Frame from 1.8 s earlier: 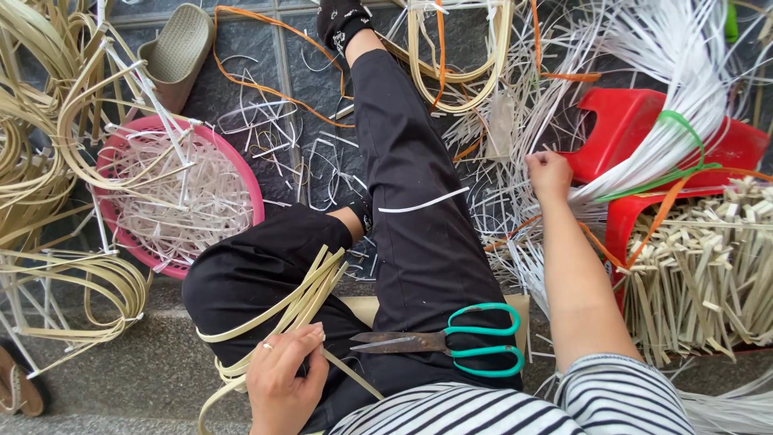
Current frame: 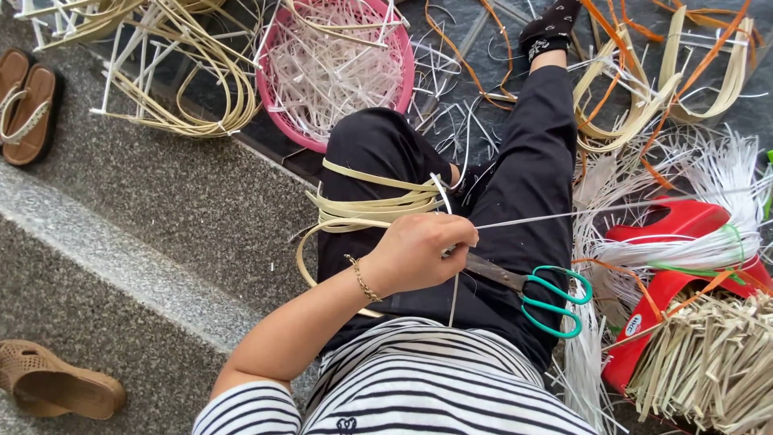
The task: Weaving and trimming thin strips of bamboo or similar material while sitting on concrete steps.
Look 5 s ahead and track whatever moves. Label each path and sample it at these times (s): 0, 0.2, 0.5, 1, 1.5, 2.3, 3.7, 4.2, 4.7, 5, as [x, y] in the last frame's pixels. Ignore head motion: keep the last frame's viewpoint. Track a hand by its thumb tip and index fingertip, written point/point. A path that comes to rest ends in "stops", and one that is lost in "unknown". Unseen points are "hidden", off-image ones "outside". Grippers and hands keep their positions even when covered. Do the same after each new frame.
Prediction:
long white plastic strip: [568, 215] [579, 221] [576, 232] [565, 315] [551, 219] [539, 106] [596, 225] [603, 189] [556, 173] [480, 147]
left hand: [462, 249]/[468, 244] [465, 246]/[470, 242] [470, 242]/[471, 236] [476, 244]/[477, 237] [475, 239]/[474, 233] [478, 235]/[478, 229] [484, 255]/[478, 247] [475, 253]/[472, 250] [477, 255]/[484, 246] [481, 254]/[487, 250]

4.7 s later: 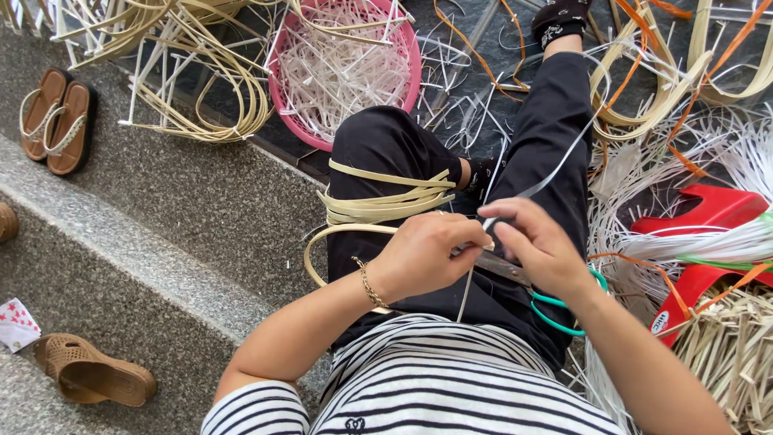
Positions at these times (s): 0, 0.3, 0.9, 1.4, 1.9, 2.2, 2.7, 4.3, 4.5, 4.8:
bent bamboo strip loop with crosspiece: [309, 244] [312, 245] [299, 233] [296, 256] [322, 305] [296, 260] [289, 268] [294, 256] [293, 259] [292, 262]
long white plastic strip: [558, 167] [479, 144] [517, 176] [580, 161] [471, 198] [478, 170] [459, 193] [567, 254] [549, 239] [541, 200]
left hand: [477, 252]/[484, 243] [482, 251]/[487, 247] [475, 242]/[465, 238] [475, 268]/[461, 260] [447, 242]/[451, 238] [466, 261]/[469, 252] [457, 259]/[468, 249] [440, 244]/[428, 237] [435, 236]/[423, 229] [455, 241]/[441, 229]
right hand: [491, 240]/[481, 234] [506, 260]/[506, 270] [492, 249]/[488, 225] [452, 223]/[465, 230] [460, 266]/[451, 255] [478, 258]/[485, 256] [472, 282]/[474, 285] unknown

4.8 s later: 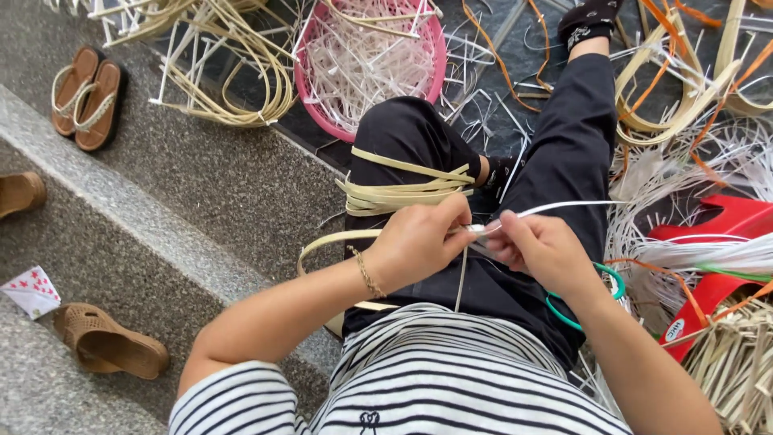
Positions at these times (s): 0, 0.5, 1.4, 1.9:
bent bamboo strip loop with crosspiece: [309, 247] [313, 245] [304, 244] [320, 299]
long white plastic strip: [562, 204] [550, 160] [567, 267] [528, 137]
left hand: [473, 238]/[459, 225] [469, 246]/[468, 238] [462, 256]/[473, 244] [452, 189]/[444, 185]
right hand: [507, 225]/[489, 245] [482, 238]/[482, 234] [484, 217]/[468, 226] [567, 194]/[531, 192]

